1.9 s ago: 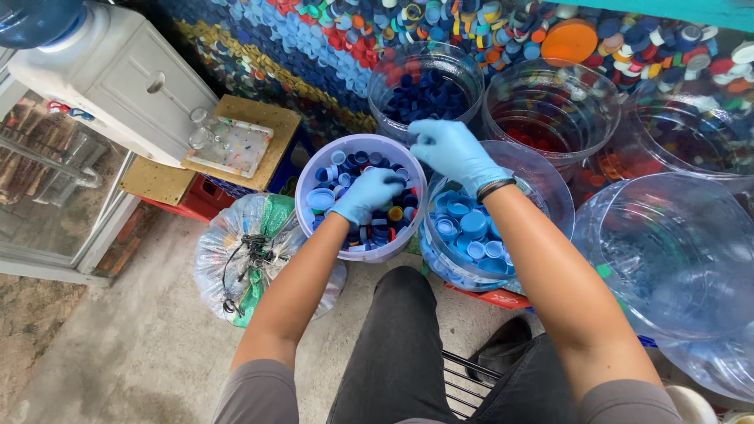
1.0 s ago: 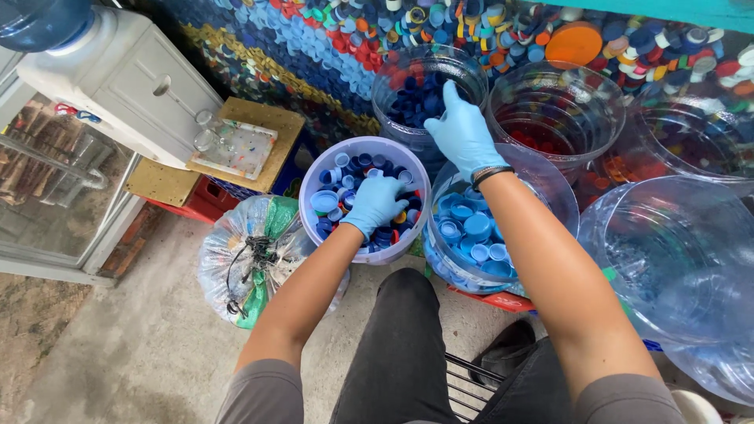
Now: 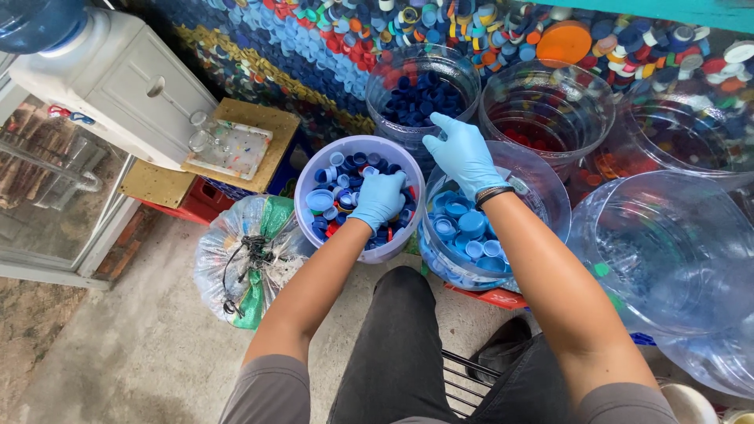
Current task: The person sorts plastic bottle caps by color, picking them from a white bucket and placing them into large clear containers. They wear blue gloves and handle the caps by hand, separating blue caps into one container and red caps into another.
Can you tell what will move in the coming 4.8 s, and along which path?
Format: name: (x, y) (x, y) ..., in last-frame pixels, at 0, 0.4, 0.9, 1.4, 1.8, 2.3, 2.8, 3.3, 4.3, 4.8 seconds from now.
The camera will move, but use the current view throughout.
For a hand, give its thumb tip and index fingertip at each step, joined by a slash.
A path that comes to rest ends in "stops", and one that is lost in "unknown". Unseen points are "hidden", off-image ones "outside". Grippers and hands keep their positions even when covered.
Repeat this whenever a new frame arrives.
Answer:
left hand: (399, 194)/(399, 186) (394, 173)/(383, 153) (369, 172)/(368, 159) (384, 180)/(392, 172) (378, 182)/(387, 165) (395, 188)/(389, 165) (392, 194)/(398, 172) (385, 183)/(388, 175) (374, 166)/(376, 164) (389, 191)/(391, 174)
right hand: (428, 140)/(431, 114) (395, 184)/(385, 156) (402, 125)/(428, 110) (424, 125)/(435, 97) (427, 135)/(436, 110) (426, 167)/(433, 138) (436, 208)/(441, 176) (430, 234)/(436, 202) (384, 176)/(381, 154) (421, 92)/(447, 61)

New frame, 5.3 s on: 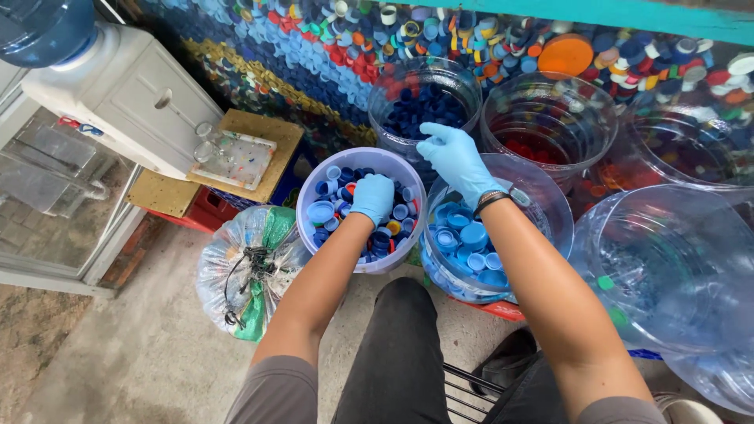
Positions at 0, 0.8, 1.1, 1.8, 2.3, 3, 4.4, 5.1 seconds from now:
white bottle cap: hidden hidden hidden hidden hidden (373, 182) (669, 188) outside
left hand: (384, 196)/(385, 190) (387, 177)/(389, 164) (395, 193)/(385, 161) (375, 194)/(373, 173) (387, 184)/(380, 182) (371, 178)/(370, 184) (416, 210)/(413, 188) (371, 235)/(370, 231)
right hand: (420, 147)/(423, 124) (380, 184)/(372, 157) (385, 173)/(377, 159) (428, 118)/(430, 94) (410, 158)/(403, 133) (397, 164)/(390, 144) (660, 200)/(684, 171) outside

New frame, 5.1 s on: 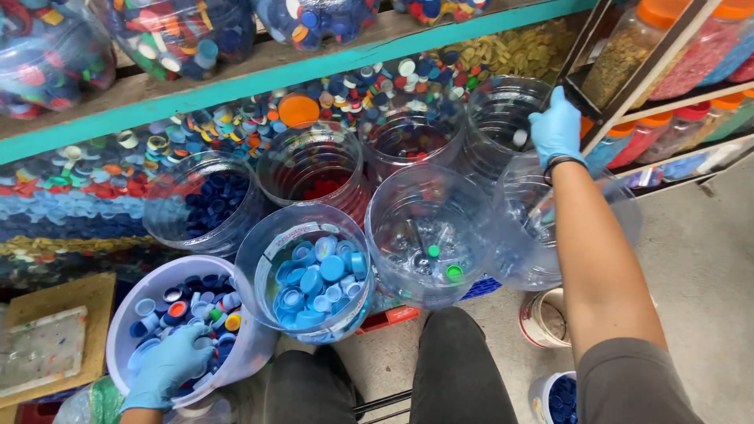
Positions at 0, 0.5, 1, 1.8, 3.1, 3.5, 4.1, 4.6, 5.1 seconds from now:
yellow bottle cap: hidden (195, 312) (180, 326) (183, 324) (362, 221) (552, 185) (526, 231) (494, 284) (494, 284)
pale blue bottle cap: hidden hidden hidden hidden hidden (199, 328) (233, 341) hidden hidden
left hand: (212, 339)/(214, 334) (193, 314)/(196, 300) (183, 321)/(192, 301) (180, 321)/(187, 307) (190, 321)/(198, 327) (187, 326)/(195, 317) (251, 351)/(225, 324) (196, 335)/(183, 314) (202, 322)/(199, 317)
right hand: (531, 117)/(548, 97) (422, 176)/(419, 150) (214, 344)/(192, 308) (187, 225)/(176, 191) (374, 228)/(362, 204) (554, 186)/(553, 170) (278, 340)/(264, 307) (283, 306)/(270, 280) (317, 298)/(307, 274)

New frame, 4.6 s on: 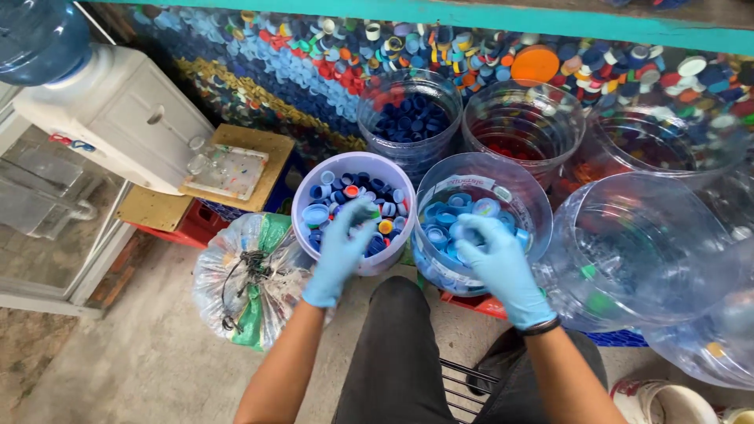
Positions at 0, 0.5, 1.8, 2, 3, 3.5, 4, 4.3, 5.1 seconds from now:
left hand: (378, 226)/(376, 204) (354, 216)/(352, 211) (370, 213)/(374, 208) (346, 218)/(350, 217) (394, 195)/(394, 186) (391, 211)/(386, 204) (399, 206)/(393, 204) (403, 200)/(406, 185) (401, 187)/(402, 179)
right hand: (455, 243)/(455, 215) (486, 254)/(489, 228) (482, 245)/(494, 208) (498, 249)/(514, 217) (487, 236)/(488, 227) (500, 237)/(502, 221) (499, 245)/(502, 225) (463, 245)/(470, 217) (491, 236)/(495, 208)

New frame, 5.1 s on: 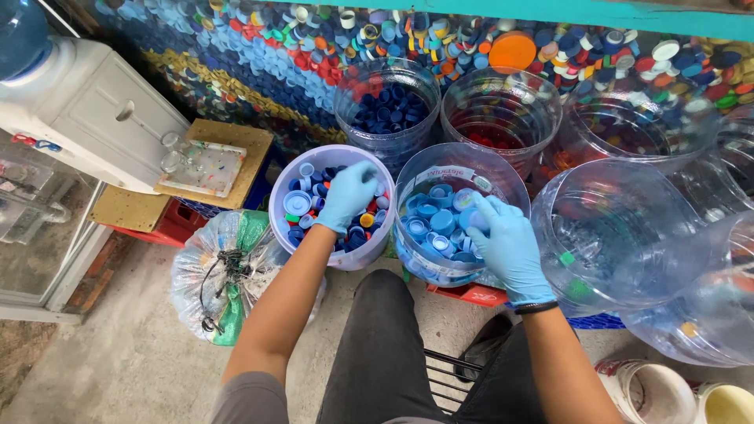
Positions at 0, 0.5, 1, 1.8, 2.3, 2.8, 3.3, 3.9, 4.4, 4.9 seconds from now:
left hand: (380, 180)/(380, 173) (379, 183)/(375, 180) (444, 221)/(439, 202) (354, 198)/(351, 198) (356, 203)/(360, 199) (421, 211)/(426, 187) (371, 184)/(371, 177) (369, 194)/(357, 187) (450, 225)/(452, 196) (384, 204)/(372, 196)
right hand: (470, 227)/(474, 199) (473, 231)/(480, 198) (433, 233)/(442, 199) (475, 244)/(483, 219) (471, 246)/(476, 219) (423, 230)/(430, 190) (470, 218)/(484, 179) (476, 229)/(491, 201) (437, 235)/(454, 202) (483, 223)/(497, 186)

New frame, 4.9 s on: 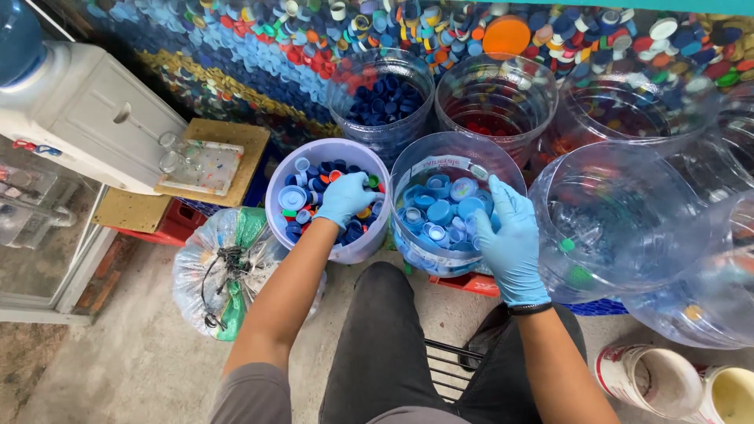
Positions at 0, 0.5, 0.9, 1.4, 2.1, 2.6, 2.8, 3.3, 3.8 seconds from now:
light blue bottle caps: hidden hidden hidden hidden (434, 185) (448, 194) hidden hidden hidden
left hand: (381, 195)/(369, 187) (373, 197)/(367, 191) (380, 201)/(378, 188) (378, 205)/(382, 194) (432, 186)/(435, 179) (447, 188)/(442, 179) (371, 160)/(366, 149) (307, 176)/(305, 166) (309, 187)/(311, 177)
right hand: (478, 210)/(492, 172) (479, 218)/(489, 186) (477, 221)/(487, 190) (475, 223)/(486, 191) (426, 217)/(441, 172) (451, 208)/(455, 185) (462, 206)/(468, 177) (465, 213)/(473, 183) (471, 213)/(480, 184)

